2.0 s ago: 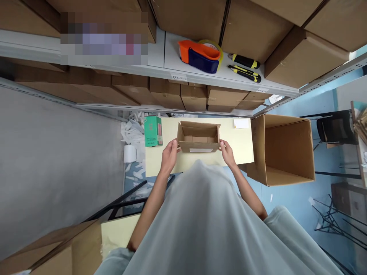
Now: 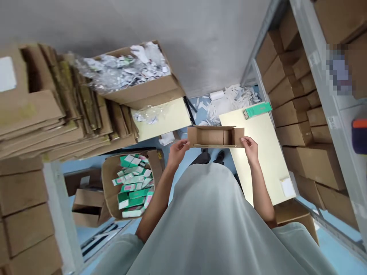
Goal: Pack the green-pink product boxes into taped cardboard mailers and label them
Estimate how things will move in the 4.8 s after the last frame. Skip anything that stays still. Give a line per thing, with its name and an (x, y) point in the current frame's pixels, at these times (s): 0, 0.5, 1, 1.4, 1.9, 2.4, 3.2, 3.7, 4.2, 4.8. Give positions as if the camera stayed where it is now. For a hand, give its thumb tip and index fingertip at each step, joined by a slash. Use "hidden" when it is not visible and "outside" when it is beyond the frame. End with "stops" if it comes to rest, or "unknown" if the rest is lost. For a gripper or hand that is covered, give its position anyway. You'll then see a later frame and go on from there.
small brown cardboard mailer: (215, 137) (160, 126) (146, 122) (146, 116) (147, 118) (149, 120) (141, 111) (147, 113) stops
crumpled white paper ball: hidden hidden hidden hidden hidden (121, 45) (125, 106) stops
clear plastic wad: hidden hidden hidden hidden hidden hidden hidden (120, 39) (88, 64) (108, 102)
left hand: (191, 142)/(190, 141) (141, 139)/(144, 139) (131, 134)/(135, 133) (130, 129)/(132, 127) (127, 111)/(125, 105) (127, 116)/(131, 117) (123, 109)/(127, 111) (123, 110)/(127, 112) stops
right hand: (241, 139)/(241, 139) (186, 119)/(192, 120) (170, 113)/(178, 116) (167, 107)/(175, 111) (141, 66)/(144, 64) (133, 54)/(137, 49) (148, 104)/(151, 101) (145, 51)/(148, 44) (129, 74)/(133, 70) (116, 68)/(118, 60)

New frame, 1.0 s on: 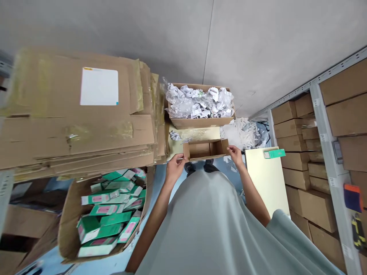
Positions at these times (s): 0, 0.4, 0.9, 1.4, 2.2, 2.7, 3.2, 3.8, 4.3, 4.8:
small brown cardboard mailer: (206, 150) (205, 144) (206, 146) (205, 147) (203, 139) (204, 141) stops
crumpled white paper ball: hidden hidden hidden (214, 90) (206, 138) (206, 138) (206, 138) (206, 138) hidden hidden
clear plastic wad: hidden hidden hidden hidden hidden (224, 92) (217, 114) (207, 138) stops
left hand: (185, 157)/(185, 156) (183, 151)/(182, 149) (192, 137)/(189, 129) (187, 140)/(187, 141) (184, 132)/(185, 133) (184, 133)/(184, 134) stops
right hand: (227, 147)/(227, 148) (224, 140)/(225, 143) (222, 108)/(221, 106) (214, 95)/(215, 92) (215, 137)/(214, 132) (225, 97)/(226, 91) (223, 118)/(221, 113) (205, 105)/(204, 97) (209, 105)/(207, 105) (212, 100)/(210, 93)

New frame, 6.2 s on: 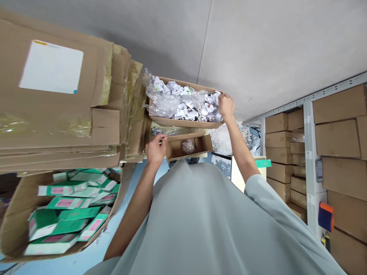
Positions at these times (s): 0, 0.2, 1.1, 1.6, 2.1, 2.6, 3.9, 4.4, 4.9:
small brown cardboard mailer: (189, 146) (189, 147) (189, 149) (192, 158) (246, 203) (270, 228) (269, 204) (269, 204) (261, 205)
green-pink product box: (263, 163) (263, 163) (263, 163) (263, 163) (263, 163) (263, 163) (263, 163) (275, 184) (263, 206)
clear plastic wad: (188, 146) (188, 146) (191, 153) (192, 157) (243, 199) (269, 223) hidden (279, 212) hidden
crumpled white paper ball: (217, 97) (218, 98) (183, 149) (179, 160) (232, 187) (259, 209) (255, 192) (255, 192) hidden
left hand: (165, 138)/(167, 137) (165, 138)/(168, 136) (169, 142)/(165, 135) (171, 162)/(167, 165) (230, 184)/(227, 182) (259, 204)/(255, 202) (260, 175)/(257, 161) (270, 183)/(275, 178) (259, 197)/(265, 199)
right hand: (221, 99)/(218, 98) (223, 100)/(219, 96) (189, 152)/(187, 145) (215, 162)/(215, 169) (245, 214)/(240, 224) (257, 236)/(256, 243) (275, 190)/(275, 188) (287, 208)/(294, 205) (261, 220)/(268, 214)

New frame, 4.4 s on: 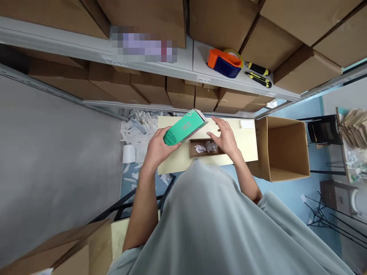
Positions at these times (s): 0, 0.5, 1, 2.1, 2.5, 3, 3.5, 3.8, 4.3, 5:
small brown cardboard mailer: (207, 147) (211, 148) (208, 147) (207, 148) (206, 150) (209, 150) (202, 164) (180, 200) outside outside
green-pink product box: (185, 128) (211, 147) (209, 146) (207, 152) (206, 149) (208, 149) (200, 163) (180, 200) outside outside
left hand: (180, 143)/(173, 129) (199, 155)/(205, 142) (198, 154)/(202, 145) (196, 156)/(201, 148) (197, 153)/(201, 145) (190, 156)/(185, 153) (186, 183)/(186, 182) (168, 232)/(170, 228) outside outside
right hand: (209, 132)/(208, 117) (224, 152)/(220, 140) (221, 151)/(218, 141) (219, 156)/(217, 146) (217, 151)/(215, 147) (228, 154)/(229, 155) (221, 158)/(223, 162) (201, 181)/(205, 184) (150, 246)/(156, 240) outside

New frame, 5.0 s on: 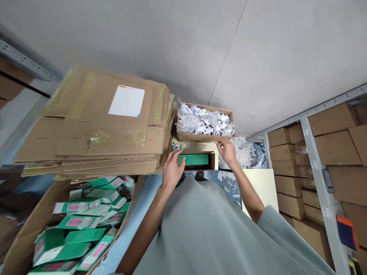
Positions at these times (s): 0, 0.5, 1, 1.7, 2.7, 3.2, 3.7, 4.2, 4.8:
small brown cardboard mailer: (196, 160) (197, 160) (197, 160) (197, 160) (197, 160) (197, 160) (197, 160) (195, 161) (214, 173)
green-pink product box: (194, 160) (194, 160) (194, 160) (194, 160) (194, 160) (194, 160) (194, 160) (193, 161) (211, 172)
crinkled clear plastic film: (187, 121) (187, 121) (187, 119) (189, 120) (180, 120) (192, 159) (195, 163) (194, 163) (210, 174)
crumpled white paper ball: hidden hidden hidden hidden (210, 114) (216, 153) (210, 154) (204, 155) (220, 173)
left hand: (183, 157)/(183, 150) (188, 138)/(189, 130) (184, 139)/(185, 131) (186, 122)/(186, 112) (179, 128)/(186, 120) (185, 162)/(187, 159) (188, 164)/(191, 159) (182, 165)/(178, 156) (198, 170)/(195, 167)
right hand: (217, 142)/(216, 142) (185, 113)/(186, 109) (189, 108)/(191, 112) (190, 110)/(182, 103) (206, 114)/(205, 115) (217, 156)/(214, 156) (204, 162)/(200, 162) (214, 161)/(215, 158) (230, 185)/(227, 186)

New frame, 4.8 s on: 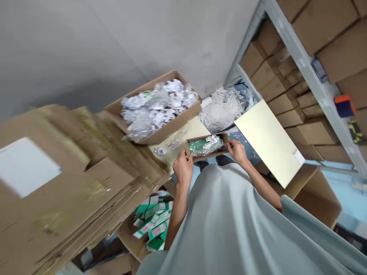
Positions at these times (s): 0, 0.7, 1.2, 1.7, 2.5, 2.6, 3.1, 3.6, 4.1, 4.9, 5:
small brown cardboard mailer: (206, 146) (274, 138) (279, 136) (276, 139) (273, 139) (273, 139) (276, 140) (275, 139) (276, 138) (278, 140) (278, 140)
green-pink product box: (204, 146) (271, 138) (275, 135) (273, 136) (274, 138) (273, 138) (277, 141) stops
crinkled clear plastic film: (206, 147) (271, 139) (275, 137) (272, 138) (274, 142) stops
crumpled white paper ball: (213, 141) (275, 138) (280, 137) (276, 138) (274, 139) (274, 138) hidden hidden hidden (277, 138) (276, 138)
left hand: (191, 154)/(188, 153) (262, 134)/(260, 131) (268, 131)/(268, 127) (268, 136)/(271, 129) (271, 143)/(270, 142) (272, 143)/(270, 142) (272, 140)/(274, 138) (273, 141)/(275, 138) (278, 144)/(275, 140) (275, 142)/(279, 132) (273, 142)/(277, 133)
right hand: (228, 143)/(227, 146) (282, 149)/(279, 150) (281, 142)/(282, 138) (273, 143)/(274, 140) (276, 146)/(276, 145) (275, 146)/(275, 144) (282, 150)/(282, 150) (278, 147)/(277, 145) (278, 150)/(280, 144) (279, 146)/(276, 143) (281, 146)/(277, 146)

